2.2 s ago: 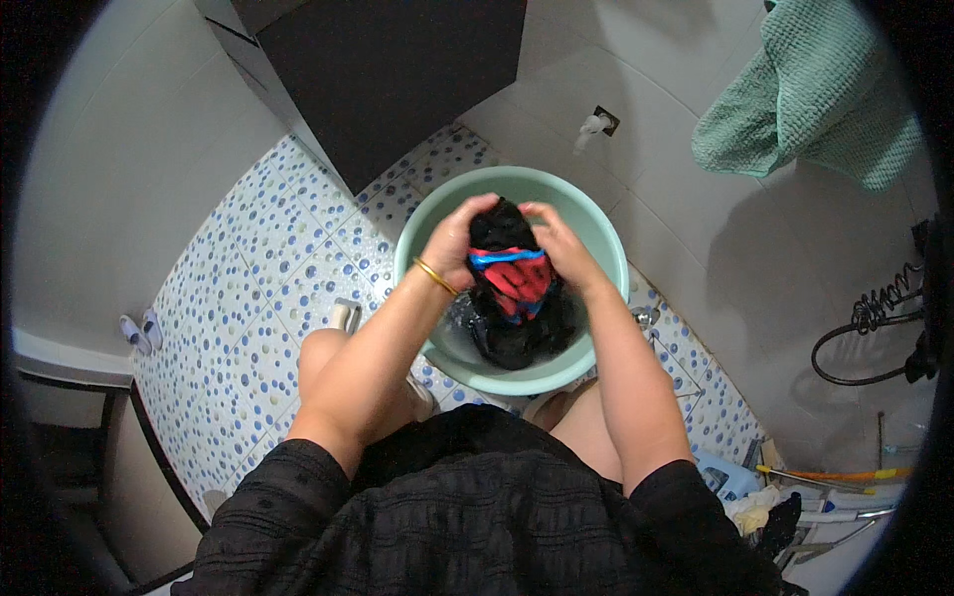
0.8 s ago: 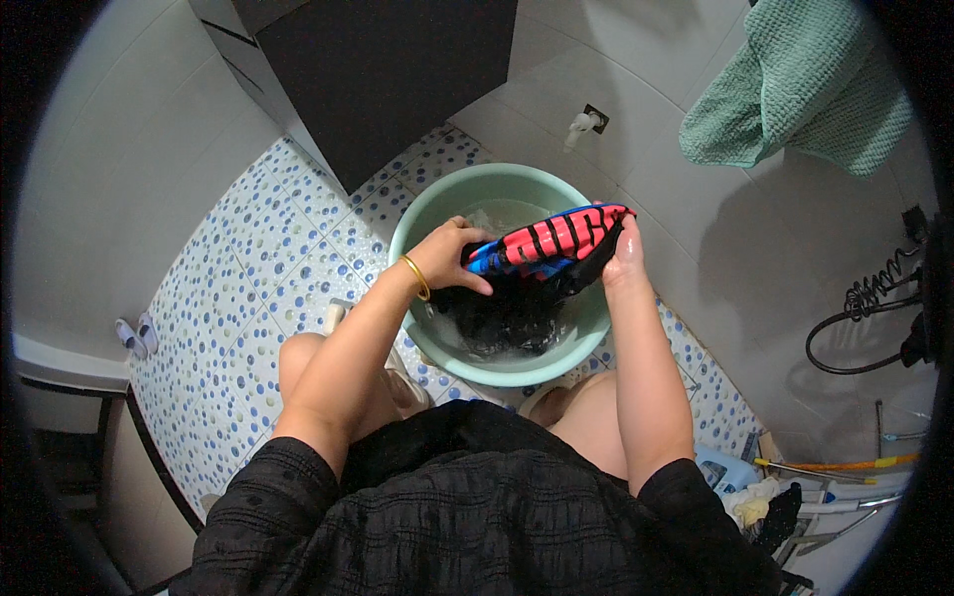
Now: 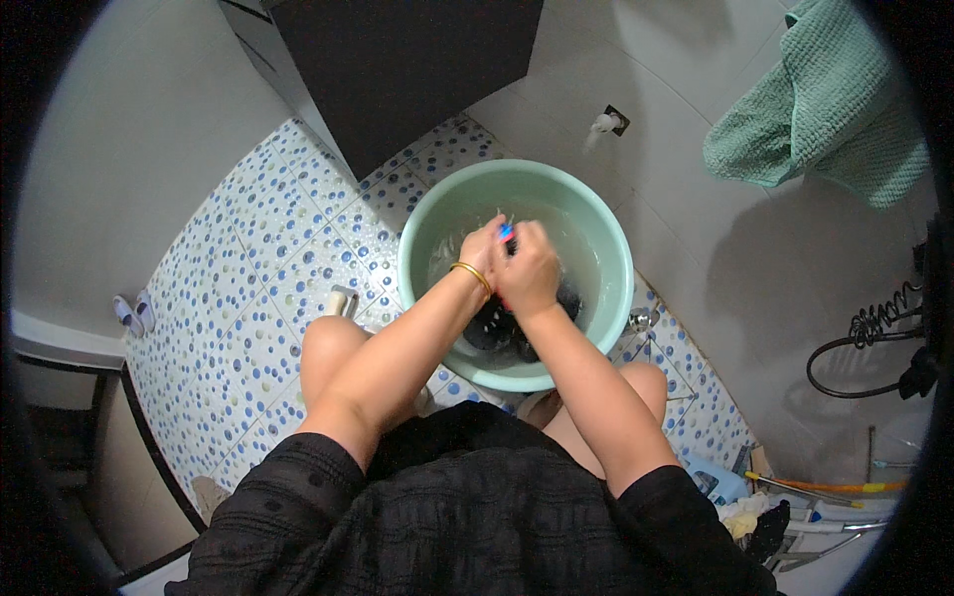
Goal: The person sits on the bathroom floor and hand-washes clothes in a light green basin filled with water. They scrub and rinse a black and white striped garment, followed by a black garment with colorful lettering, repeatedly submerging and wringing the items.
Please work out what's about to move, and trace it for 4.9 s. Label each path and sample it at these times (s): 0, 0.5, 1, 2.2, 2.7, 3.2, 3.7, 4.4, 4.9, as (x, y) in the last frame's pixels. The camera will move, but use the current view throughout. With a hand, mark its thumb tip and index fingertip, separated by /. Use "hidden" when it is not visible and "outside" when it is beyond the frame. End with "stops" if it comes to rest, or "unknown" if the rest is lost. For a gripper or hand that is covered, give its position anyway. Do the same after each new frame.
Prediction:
black garment with red and blue lettering: (501, 305) (517, 288) (518, 278) (533, 276) (541, 261) (537, 259) (527, 254) (519, 293) (510, 277)
left hand: (503, 212)/(513, 227) (507, 206)/(530, 225) (508, 216)/(489, 202) (501, 203)/(526, 214) (513, 229)/(501, 187) (499, 255)/(496, 188) (467, 187)/(509, 193) (511, 218)/(525, 233) (512, 197)/(517, 205)
right hand: (501, 230)/(518, 233) (522, 230)/(542, 204) (565, 235)/(558, 219) (553, 204)/(550, 211) (617, 191)/(600, 197) (616, 201)/(615, 192) (596, 218)/(585, 195) (520, 219)/(531, 227) (516, 250)/(525, 226)

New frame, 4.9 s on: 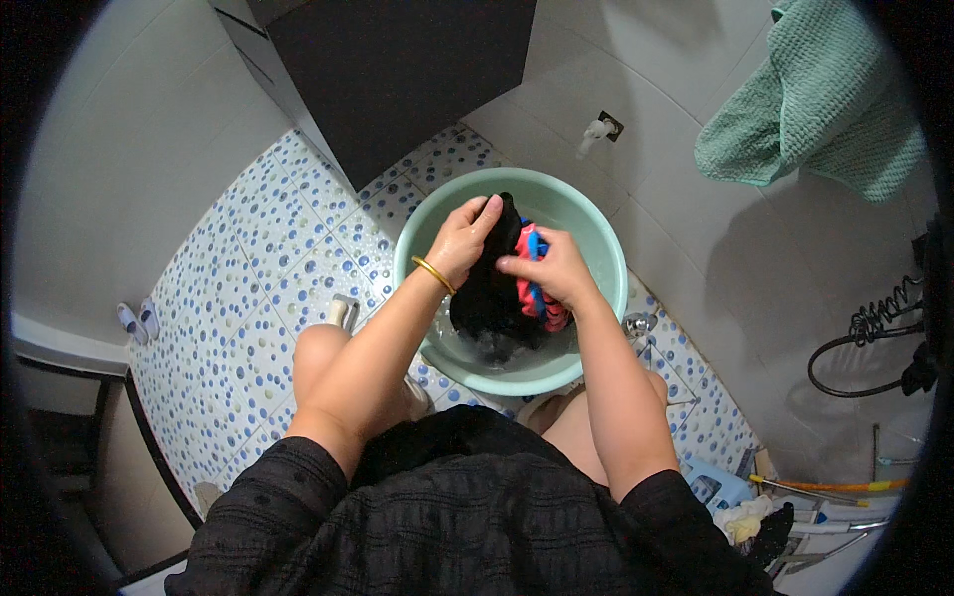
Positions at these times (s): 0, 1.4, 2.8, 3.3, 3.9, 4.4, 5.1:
black garment with red and blue lettering: (504, 283) (520, 291) (496, 276) (521, 263) (505, 251) (505, 284) (520, 288)
left hand: (504, 204)/(511, 213) (532, 269)/(539, 208) (503, 245)/(503, 238) (500, 232)/(492, 233) (443, 178)/(487, 185) (487, 213)/(507, 228) (531, 265)/(534, 257)
right hand: (509, 257)/(518, 233) (533, 250)/(529, 228) (507, 231)/(517, 240) (602, 196)/(576, 205) (568, 230)/(565, 210) (512, 219)/(521, 231) (545, 208)/(546, 205)

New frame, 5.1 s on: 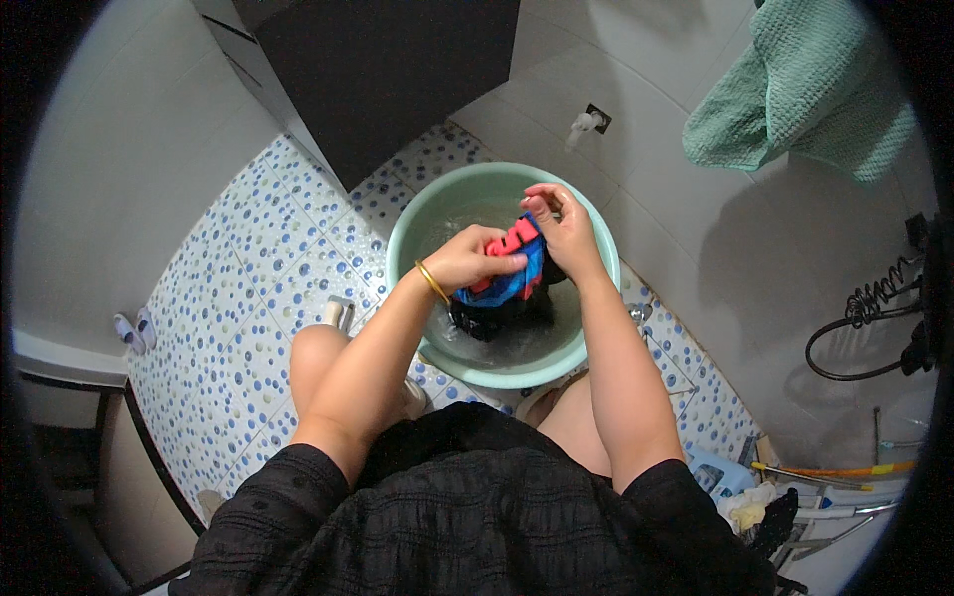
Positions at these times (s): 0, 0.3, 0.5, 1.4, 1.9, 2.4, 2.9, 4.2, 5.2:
black garment with red and blue lettering: (510, 280) (490, 259) (493, 255) (517, 248) (510, 256) (502, 272) (530, 275) (515, 269) (505, 277)
left hand: (519, 257)/(523, 249) (447, 198)/(492, 199) (434, 192)/(469, 188) (458, 202)/(487, 204) (477, 210)/(498, 219) (504, 230)/(512, 234) (479, 300)/(472, 281) (493, 248)/(469, 231) (501, 248)/(496, 249)
right hand: (531, 199)/(532, 197) (518, 236)/(517, 253) (551, 214)/(544, 207) (572, 202)/(563, 194) (471, 239)/(478, 231) (511, 211)/(512, 213) (597, 211)/(579, 220) (529, 234)/(552, 225) (537, 214)/(543, 228)

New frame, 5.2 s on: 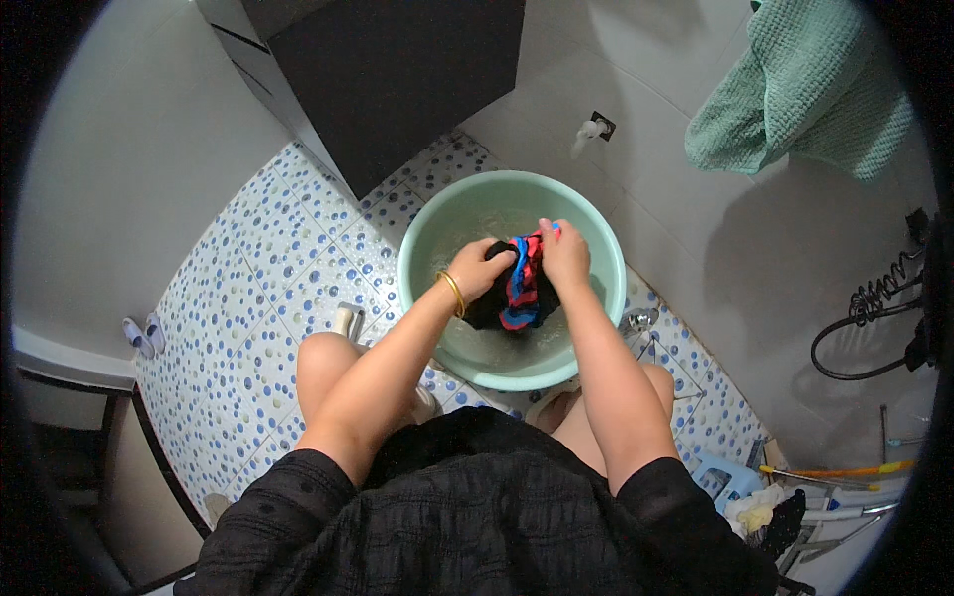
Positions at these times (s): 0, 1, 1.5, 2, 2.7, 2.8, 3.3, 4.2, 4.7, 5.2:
black garment with red and blue lettering: (517, 283) (525, 264) (520, 288) (497, 247) (476, 244) (478, 244) (487, 250) (533, 302) (541, 289) (543, 285)
left hand: (513, 255)/(509, 255) (507, 227)/(503, 263) (543, 293)/(549, 284) (437, 186)/(488, 173) (405, 214)/(439, 200) (406, 217)/(441, 204) (435, 228)/(445, 196) (446, 269)/(429, 282) (443, 243)/(474, 239) (516, 303)/(544, 266)
right hand: (548, 221)/(554, 235) (589, 188)/(562, 209) (558, 207)/(534, 202) (534, 312)/(532, 312) (501, 262)/(497, 267) (500, 265)/(494, 272) (579, 221)/(534, 224) (651, 297)/(650, 272) (682, 298)/(680, 312) (656, 314)/(641, 325)

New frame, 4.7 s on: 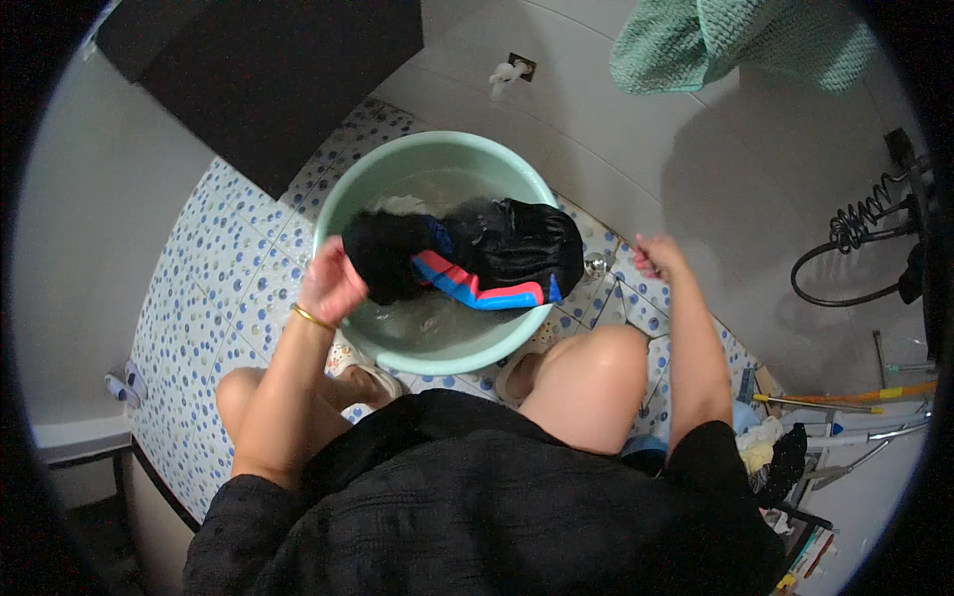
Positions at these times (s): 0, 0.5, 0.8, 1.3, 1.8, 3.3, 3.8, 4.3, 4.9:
black garment with red and blue lettering: (462, 258) (460, 255) (462, 256) (468, 257) (474, 255) (482, 262) (491, 251) (475, 267) (467, 274)
left hand: (345, 233)/(379, 221) (435, 280)/(456, 234) (449, 254)/(449, 230) (429, 300)/(436, 239) (421, 227)/(445, 212) (407, 221)/(435, 216) (497, 277)/(489, 233) (440, 305)/(447, 260) (423, 313)/(431, 269)
right hand: (634, 235)/(635, 250) (611, 255)/(598, 269) (606, 258)/(593, 270) (577, 331)/(566, 331) (639, 270)/(624, 274) (535, 325)/(550, 312) (583, 315)/(593, 317) (598, 253)/(587, 266) (598, 255)/(591, 267)

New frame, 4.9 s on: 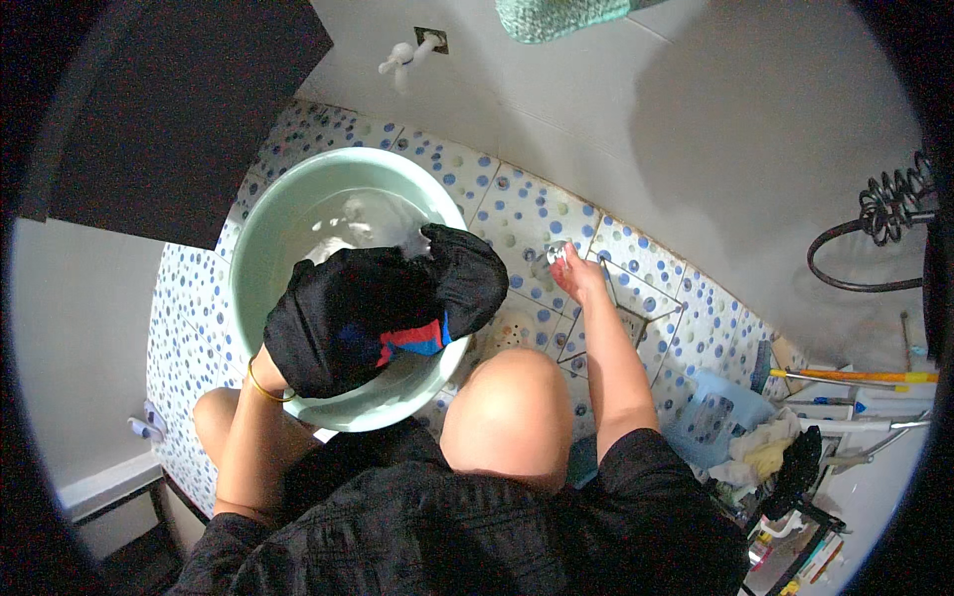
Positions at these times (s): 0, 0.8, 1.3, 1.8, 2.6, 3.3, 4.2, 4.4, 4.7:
black garment with red and blue lettering: (380, 310) (332, 324) (330, 311) (295, 330) (347, 294) (333, 300) (320, 287) (321, 321) (334, 323)
left hand: (338, 361)/(338, 313) (288, 319)/(296, 281) (277, 282)/(321, 247) (229, 316)/(263, 283) (344, 256)/(364, 245) (262, 280)/(271, 264) (229, 250)/(267, 231) (275, 253)/(299, 240) (287, 240)/(316, 243)
right hand: (568, 241)/(562, 255) (595, 259)/(588, 260) (295, 234)/(338, 220) (294, 260)/(315, 251) (295, 237)/(324, 241) (383, 243)/(388, 207) (360, 164)/(364, 170) (259, 261)/(279, 251) (272, 254)/(298, 253)

